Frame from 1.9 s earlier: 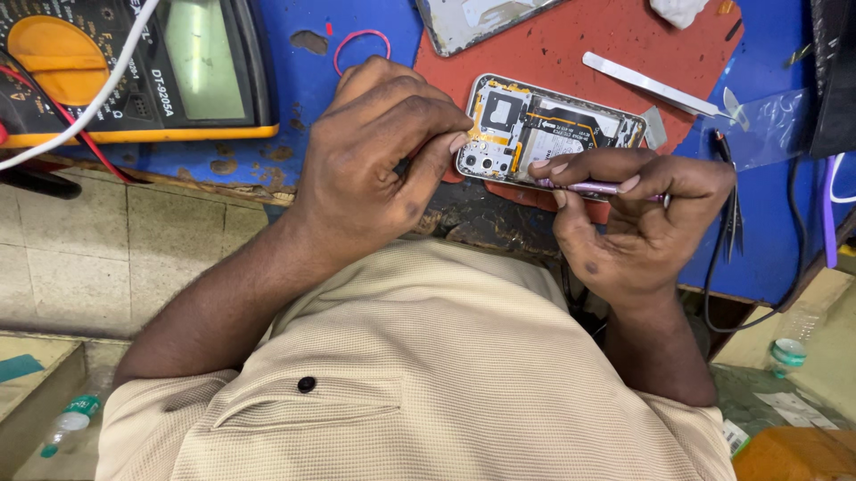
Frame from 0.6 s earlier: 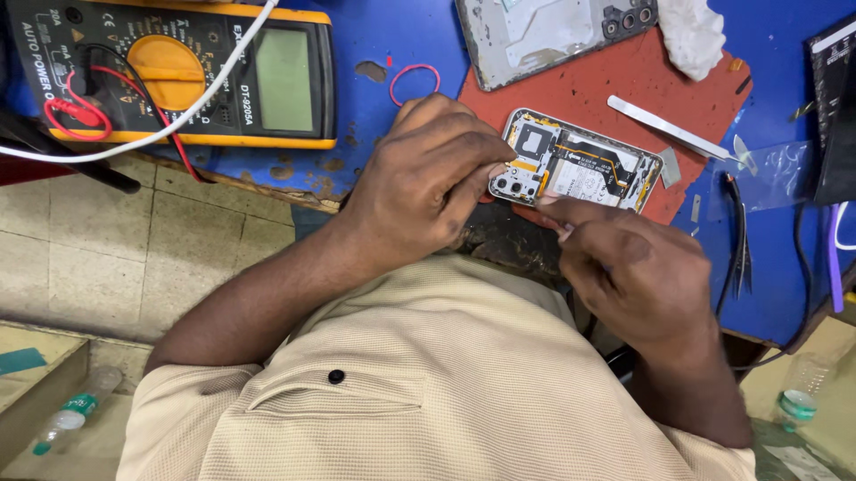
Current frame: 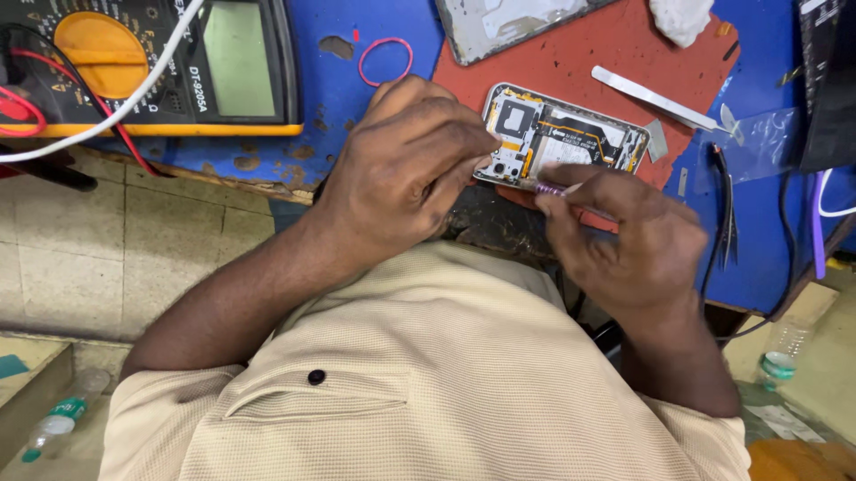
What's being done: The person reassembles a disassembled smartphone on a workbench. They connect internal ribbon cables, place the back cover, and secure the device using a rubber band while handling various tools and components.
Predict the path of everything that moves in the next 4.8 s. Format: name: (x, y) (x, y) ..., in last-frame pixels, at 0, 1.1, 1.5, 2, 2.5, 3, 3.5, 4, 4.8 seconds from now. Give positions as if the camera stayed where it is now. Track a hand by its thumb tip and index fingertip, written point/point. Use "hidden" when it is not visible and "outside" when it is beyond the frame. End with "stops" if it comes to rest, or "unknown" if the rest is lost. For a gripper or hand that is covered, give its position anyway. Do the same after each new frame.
purple precision screwdriver: (564, 194) (621, 188) (595, 190) (556, 195) (537, 206) (521, 188) (522, 180) (545, 192) (642, 81)
left hand: (480, 160)/(487, 146) (492, 173)/(468, 165) (489, 175)/(466, 164) (486, 211)/(518, 112) (475, 179)/(513, 100) (478, 179)/(514, 92) (481, 180)/(513, 90) (476, 184)/(528, 89) (477, 119)/(488, 82)
right hand: (543, 200)/(579, 197) (579, 181)/(663, 175) (554, 188)/(635, 183) (530, 190)/(575, 191) (506, 197)/(540, 199) (493, 190)/(530, 179) (500, 202)/(523, 193) (514, 182)/(551, 156) outside

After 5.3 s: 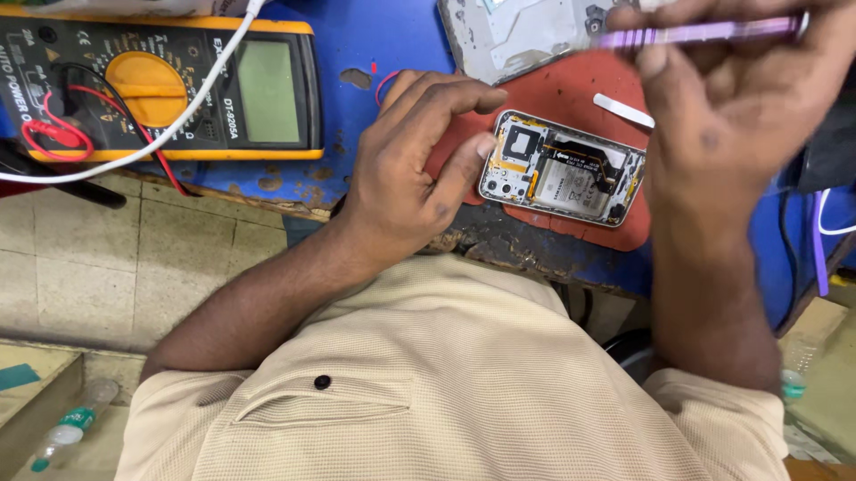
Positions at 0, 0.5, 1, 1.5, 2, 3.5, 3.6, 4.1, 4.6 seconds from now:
smartphone: (562, 168) (562, 168) (562, 168) (561, 172) (563, 172) (573, 172) (571, 173) (587, 167) (587, 167)
purple precision screwdriver: (695, 32) (618, 144) (602, 167) (607, 189) (585, 196) hidden hidden (723, 167) (708, 221)
left hand: (490, 141)/(491, 105) (499, 162)/(496, 145) (493, 158)/(492, 147) (497, 199)/(520, 153) (493, 199)/(511, 165) (493, 149)/(515, 130) (489, 146)/(511, 129) (550, 176)/(546, 142) (585, 201)/(586, 186)
right hand: (650, 58)/(743, 14) (586, 149)/(676, 131) (571, 165)/(651, 146) (585, 184)/(622, 197) (566, 184)/(607, 189) (674, 7)/outside (665, 8)/outside (668, 149)/(755, 147) (670, 215)/(755, 216)

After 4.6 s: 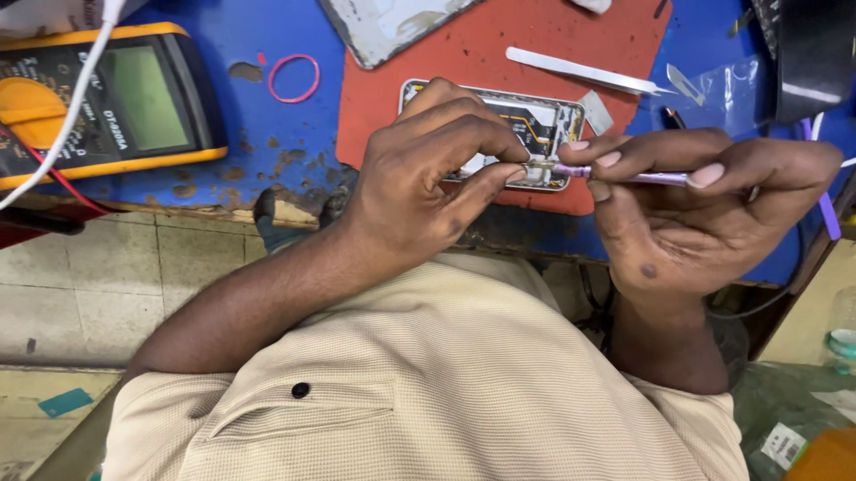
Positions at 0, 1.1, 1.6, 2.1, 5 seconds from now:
purple precision screwdriver: (649, 178) (674, 199) (656, 204) (624, 215) (623, 194)
left hand: (519, 174)/(511, 158) (562, 176)/(554, 167) (549, 221)/(565, 141) (443, 131)/(474, 90) (459, 55)/(457, 53)
right hand: (610, 176)/(697, 164) (635, 184)/(729, 186) (612, 193)/(700, 193) (596, 202)/(635, 217) (574, 189)/(613, 175)

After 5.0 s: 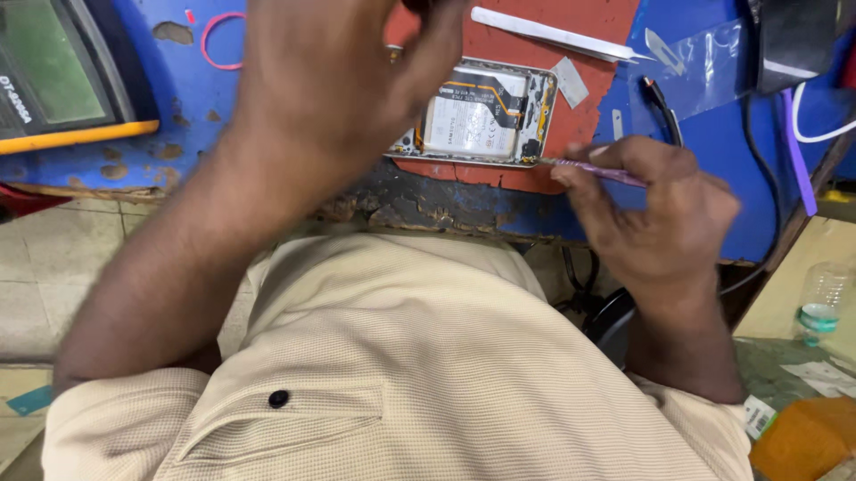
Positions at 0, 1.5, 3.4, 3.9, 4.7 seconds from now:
purple precision screwdriver: (615, 175) (644, 192) (628, 153) (625, 158) outside
left hand: (437, 19)/(434, 16) (543, 161)/(532, 106) unknown
right hand: (563, 171)/(605, 155) (604, 176)/(715, 181) (565, 143)/(610, 130) (569, 151)/(613, 138) outside

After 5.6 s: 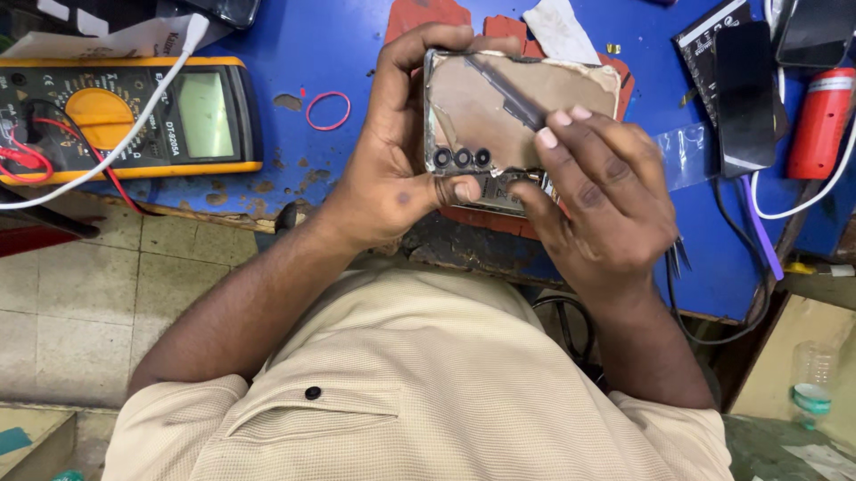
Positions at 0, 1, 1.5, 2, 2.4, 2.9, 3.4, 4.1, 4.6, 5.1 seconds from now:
smartphone: (500, 195) (476, 178) (475, 180) (474, 182) (474, 179) (484, 179) (482, 175) (477, 144) (460, 151) (453, 149)
phone back cover: (522, 115) (474, 171) (474, 174) (473, 178) (473, 174) (483, 176) (481, 171) hidden hidden hidden
left hand: (480, 201)/(453, 49) (400, 178)/(419, 122) (410, 199)/(434, 140) (410, 205)/(435, 143) (422, 208)/(440, 169) (431, 214)/(444, 171) (437, 218)/(446, 158) (488, 158)/(477, 106) (464, 148)/(456, 110) (456, 146)/(448, 105)
right hand: (512, 179)/(536, 145) (481, 235)/(462, 193) (471, 233)/(452, 195) (479, 234)/(460, 198) (478, 234)/(461, 202) (509, 231)/(505, 204) (499, 213)/(502, 178) (512, 190)/(525, 140) (491, 193)/(524, 141) (483, 194)/(531, 136)

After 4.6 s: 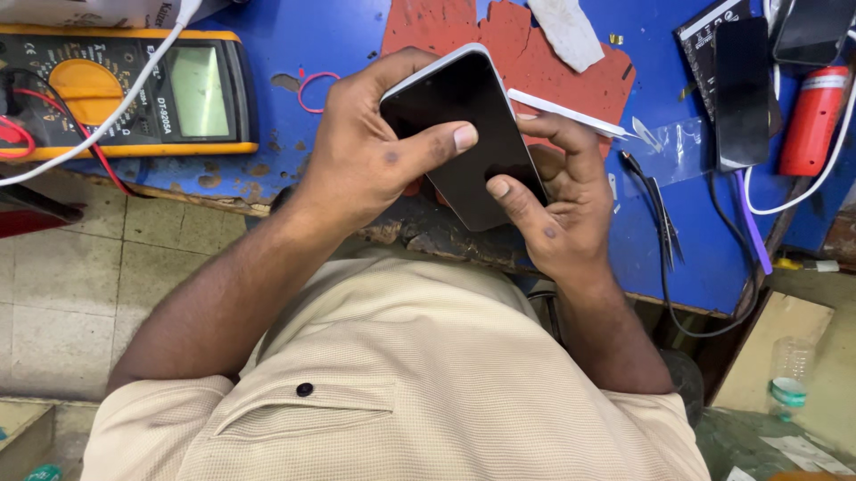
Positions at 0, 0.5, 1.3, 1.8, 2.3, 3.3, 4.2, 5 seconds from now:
smartphone: (465, 136) (458, 134) (453, 142) (461, 163) (466, 170) (470, 175) (456, 182) (456, 181)
left hand: (472, 132)/(465, 93) (464, 129)/(456, 87) (483, 159)/(487, 119) (485, 183)/(489, 143) (491, 192)/(497, 158) (491, 196)/(501, 160) (479, 199)/(486, 167) (480, 198)/(487, 167)
right hand: (494, 181)/(530, 128) (486, 182)/(537, 124) (479, 195)/(544, 139) (526, 177)/(529, 173) (519, 192)/(529, 192) (520, 195)/(529, 195) (506, 199)/(517, 198) (508, 196)/(519, 197)

